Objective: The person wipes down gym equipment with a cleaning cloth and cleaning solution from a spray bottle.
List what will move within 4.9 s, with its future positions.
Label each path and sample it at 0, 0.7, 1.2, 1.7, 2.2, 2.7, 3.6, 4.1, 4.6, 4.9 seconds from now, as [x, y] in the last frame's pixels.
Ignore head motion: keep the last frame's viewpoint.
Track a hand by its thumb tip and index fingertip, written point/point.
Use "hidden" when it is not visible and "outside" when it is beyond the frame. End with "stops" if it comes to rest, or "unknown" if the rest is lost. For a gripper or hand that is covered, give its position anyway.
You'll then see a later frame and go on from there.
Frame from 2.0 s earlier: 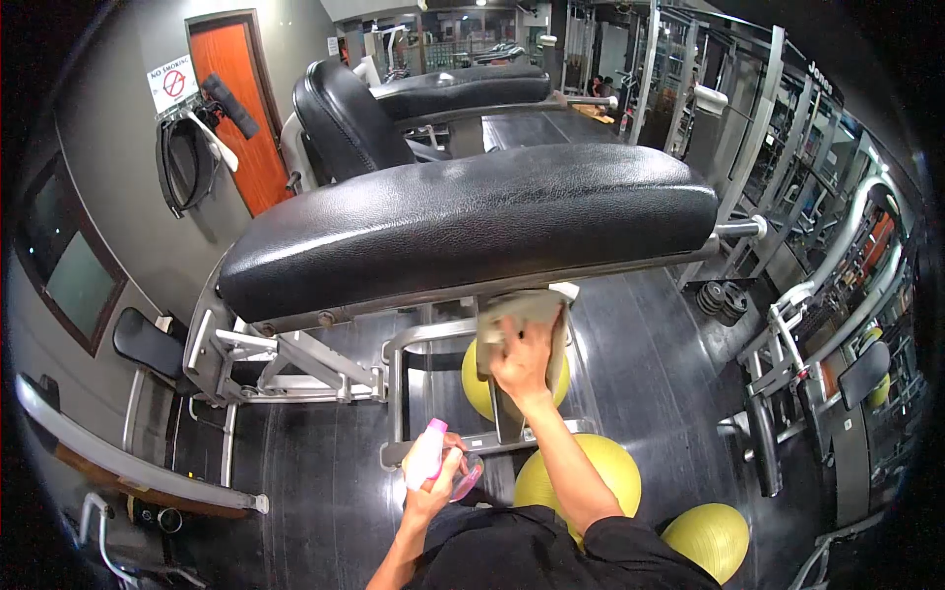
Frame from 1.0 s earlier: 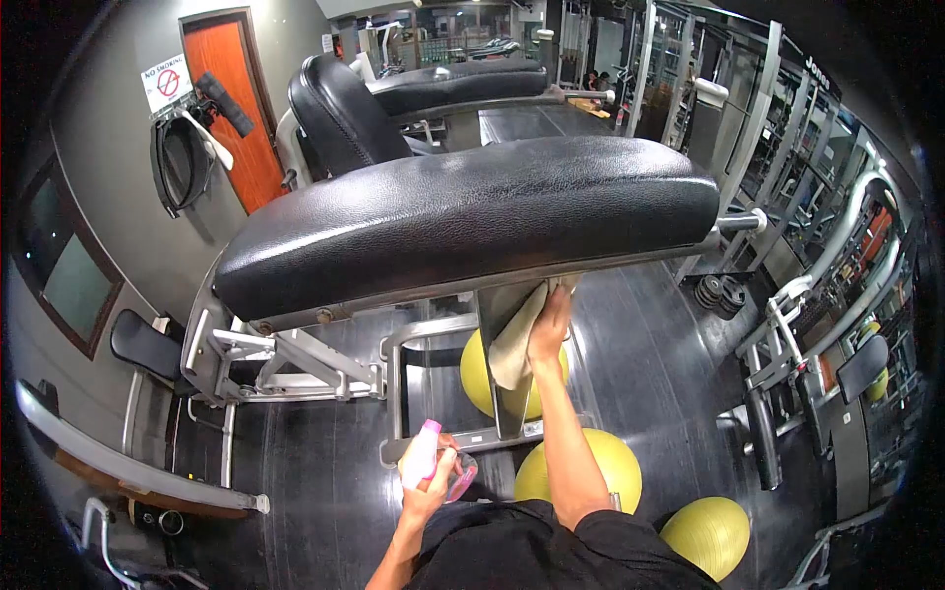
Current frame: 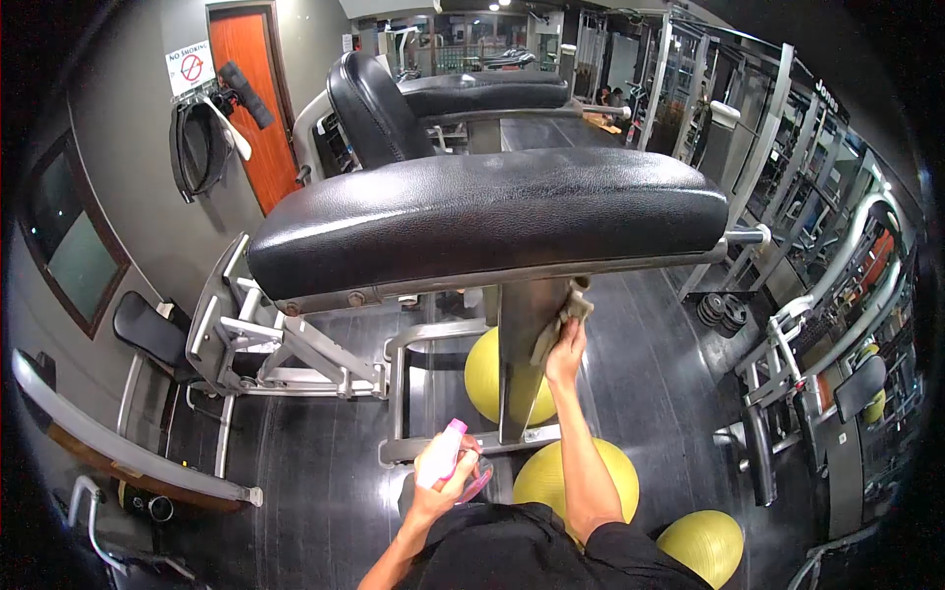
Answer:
beige cleaning cloth: [561, 319] [536, 371] [533, 317] [511, 322] [516, 398] [508, 323] [475, 406] [464, 388] [486, 355] [512, 327]
clear spray bottle with pink nozzle: [452, 463] [455, 455] [462, 457] [468, 448] [458, 452] [461, 453] [473, 448] [455, 424] [531, 436] [522, 438]
left hand: [472, 454]/[469, 445] [477, 449]/[475, 441] [483, 450]/[481, 441] [488, 437]/[486, 428] [474, 444]/[470, 435] [478, 443]/[475, 434] [486, 437]/[482, 420] [472, 415]/[459, 387] [469, 335]/[455, 317] [475, 277]/[478, 274]
right hand: [567, 320]/[557, 311] [514, 382]/[517, 368] [522, 348]/[522, 329] [508, 331]/[493, 317] [517, 419]/[506, 410] [516, 339]/[509, 320] [493, 426]/[497, 389] [468, 464]/[475, 403] [525, 436]/[532, 417] [514, 441]/[519, 423]

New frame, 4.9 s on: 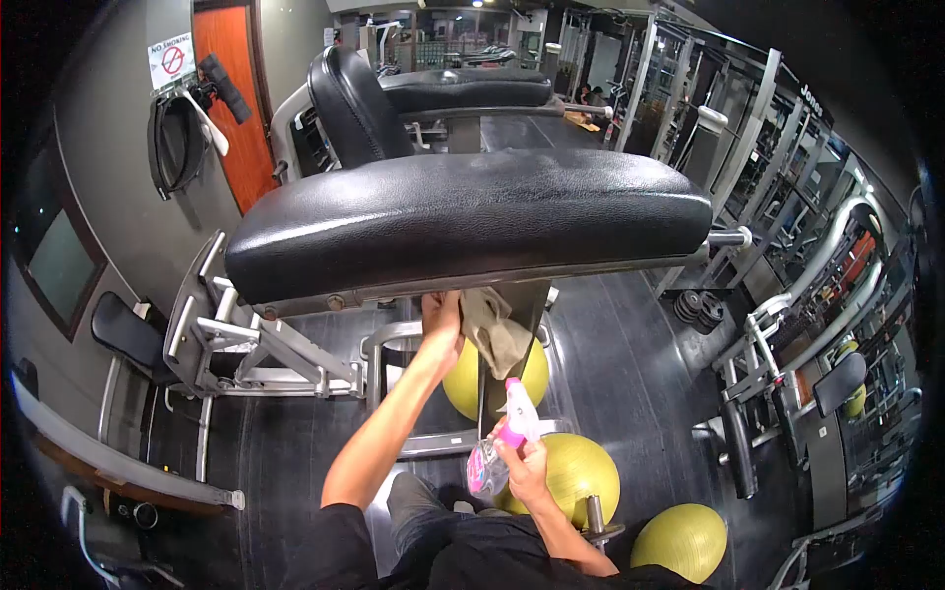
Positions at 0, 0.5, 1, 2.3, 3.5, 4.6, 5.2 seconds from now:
beige cleaning cloth: [492, 327] [494, 309] [465, 355] [482, 389] [473, 328] [605, 425] [631, 390]
clear spray bottle with pink nozzle: [503, 440] [510, 435] [528, 436] [542, 445] [573, 441] [625, 445] [614, 456]
left hand: [454, 277]/[457, 274] [475, 298]/[475, 280] [489, 380]/[477, 368] [469, 369]/[482, 381] [465, 355]/[494, 355] [597, 449]/[629, 394] [621, 383]/[639, 364]
right hand: [496, 442]/[500, 424] [501, 437]/[504, 424] [521, 437]/[526, 424] [531, 449]/[539, 429] [560, 451]/[571, 433] [583, 463]/[624, 422] [584, 473]/[606, 438]

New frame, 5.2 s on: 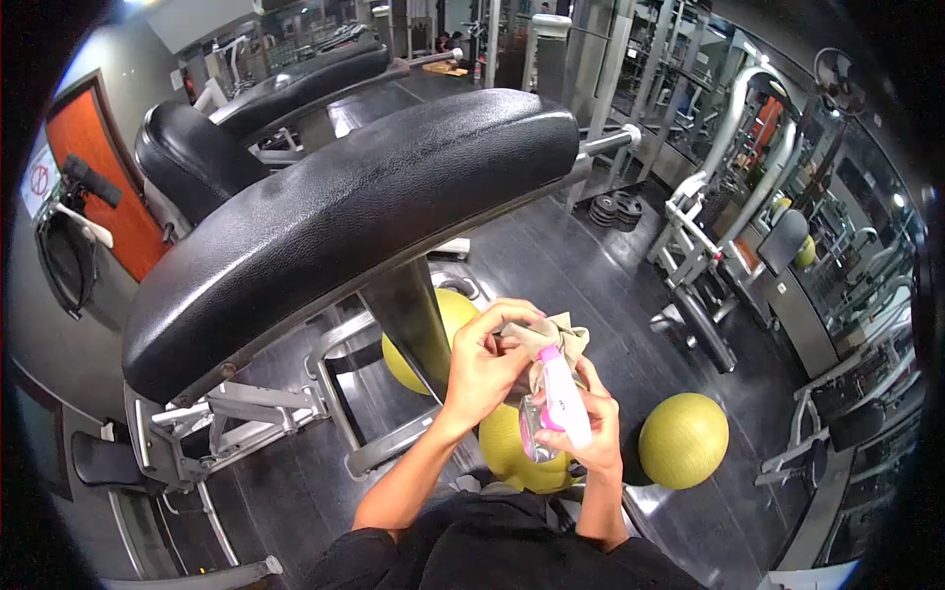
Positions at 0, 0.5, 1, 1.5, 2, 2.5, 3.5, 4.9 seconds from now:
beige cleaning cloth: [546, 341] [580, 371] [597, 358] [620, 336] [592, 313] [595, 313] [610, 191] [548, 73]
clear spray bottle with pink nozzle: [554, 412] [562, 415] [548, 394] [515, 368] [498, 359] [503, 349] [536, 286] [509, 275]
left hand: [533, 337]/[544, 312] [556, 469]/[542, 386] [576, 406]/[561, 360] [539, 377]/[513, 318] [522, 365]/[521, 338] [529, 357]/[529, 329] [567, 292]/[552, 259] [552, 291]/[542, 252]
right hand: [529, 439]/[540, 396] [532, 438]/[559, 388] [575, 423]/[587, 379] [616, 369]/[621, 344] [600, 342]/[600, 318] [604, 329]/[605, 311] [624, 193]/[648, 171] [537, 9]/outside

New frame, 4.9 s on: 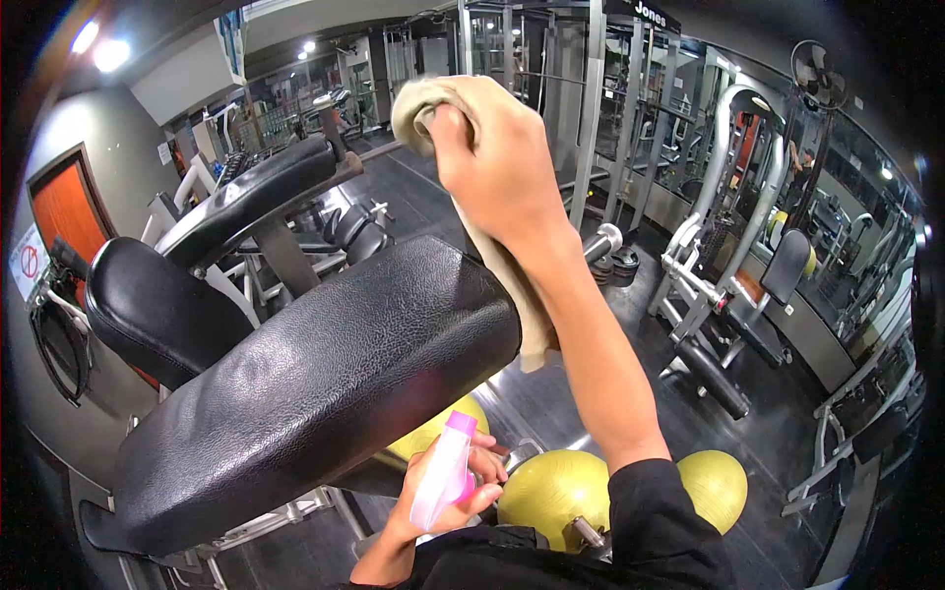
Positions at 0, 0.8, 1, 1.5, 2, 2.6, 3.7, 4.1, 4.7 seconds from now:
beige cleaning cloth: [472, 214] [495, 233] [485, 223] [486, 218] [498, 238] [493, 231] [489, 213] [488, 222] [491, 231]
clear spray bottle with pink nozzle: [450, 475] [475, 456] [482, 461] [479, 465] [467, 470] [462, 475] [446, 455] [443, 459] [445, 473]
left hand: [502, 487]/[489, 442] [527, 460]/[516, 441] [535, 467]/[525, 448] [529, 469]/[520, 441] [521, 475]/[504, 431] [501, 515]/[464, 410] [488, 492]/[456, 397] [486, 495]/[458, 403] [488, 509]/[466, 418]
right hand: [440, 113]/[437, 91] [417, 134]/[432, 133] [412, 107]/[442, 126] [424, 108]/[447, 125] [414, 137]/[423, 116] [475, 121]/[462, 99] [433, 112]/[425, 101] [451, 98]/[443, 122] [443, 99]/[456, 107]

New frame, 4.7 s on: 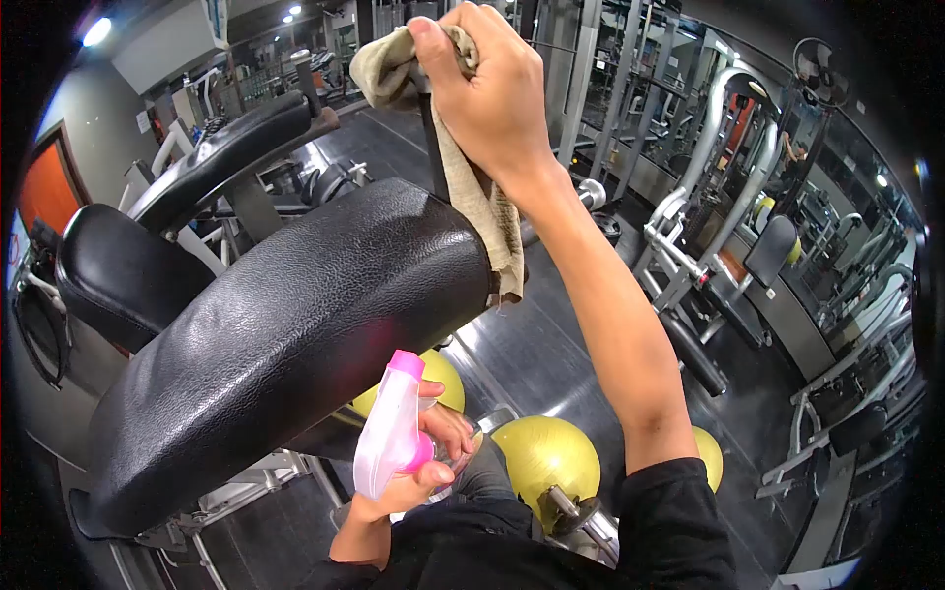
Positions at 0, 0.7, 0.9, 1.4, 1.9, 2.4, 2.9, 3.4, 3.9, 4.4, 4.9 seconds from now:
beige cleaning cloth: [462, 170] [474, 166] [472, 159] [470, 138] [418, 157] [525, 209] [547, 208] [582, 193] [548, 196] [534, 197] [554, 210]
clear spray bottle with pink nozzle: [408, 437] [475, 410] [472, 396] [506, 382] [562, 324] [597, 325] [635, 281] [648, 281] [661, 286] [635, 269] [612, 253]
left hand: [455, 479]/[432, 376] [525, 455]/[512, 370] [532, 433]/[505, 349] [570, 392]/[536, 333] [597, 328]/[555, 293] [612, 315]/[555, 323] [642, 264]/[596, 286] [651, 258]/[614, 287] [660, 266]/[631, 291] [634, 251]/[606, 270] [611, 237]/[581, 252]
right hand: [416, 29]/[431, 41] [409, 43]/[409, 43] [409, 52]/[408, 51] [402, 69]/[375, 70] [434, 11]/[376, 24] [555, 202]/[539, 209] [554, 198]/[544, 208] [588, 176]/[573, 196] [572, 233]/[584, 228] [557, 223]/[560, 209] [561, 225]/[580, 211]

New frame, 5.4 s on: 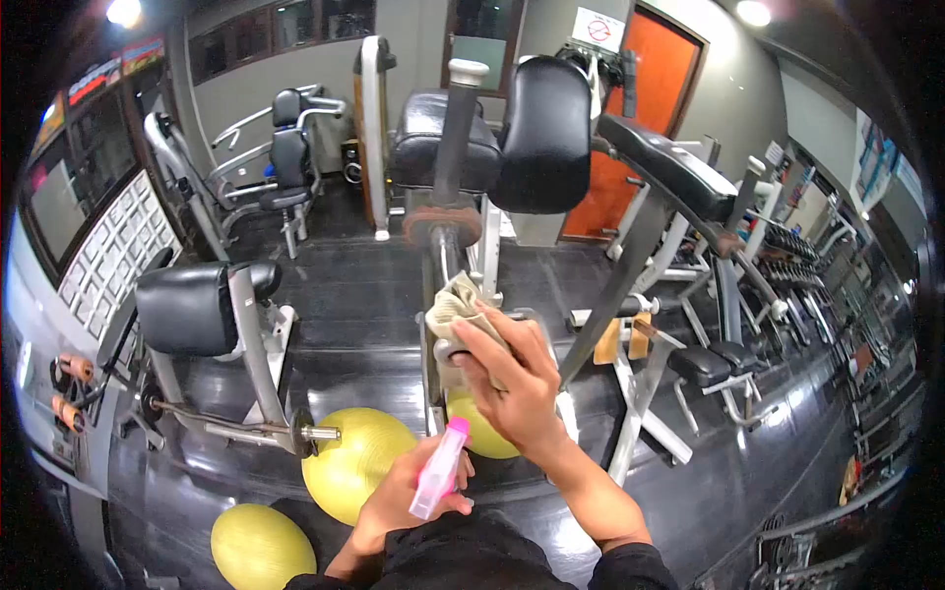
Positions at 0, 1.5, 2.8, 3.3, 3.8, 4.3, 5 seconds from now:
beige cleaning cloth: [462, 314] [491, 269] [440, 125] [438, 178] [392, 200] [402, 225] [416, 217]
clear spray bottle with pink nozzle: [442, 469] [346, 387] [364, 332] [352, 362] [349, 393] [343, 405] [348, 421]
left hand: [477, 511]/[464, 456] [386, 385]/[357, 346] [389, 330]/[385, 320] [382, 360]/[377, 354] [378, 390]/[375, 381] [373, 402]/[371, 393] [374, 416]/[370, 406]
right hand: [460, 356]/[459, 324] [523, 276]/[512, 257] [438, 174]/[423, 149] [437, 149]/[428, 120] [420, 199]/[418, 189] [424, 234]/[407, 215] [455, 257]/[443, 247]

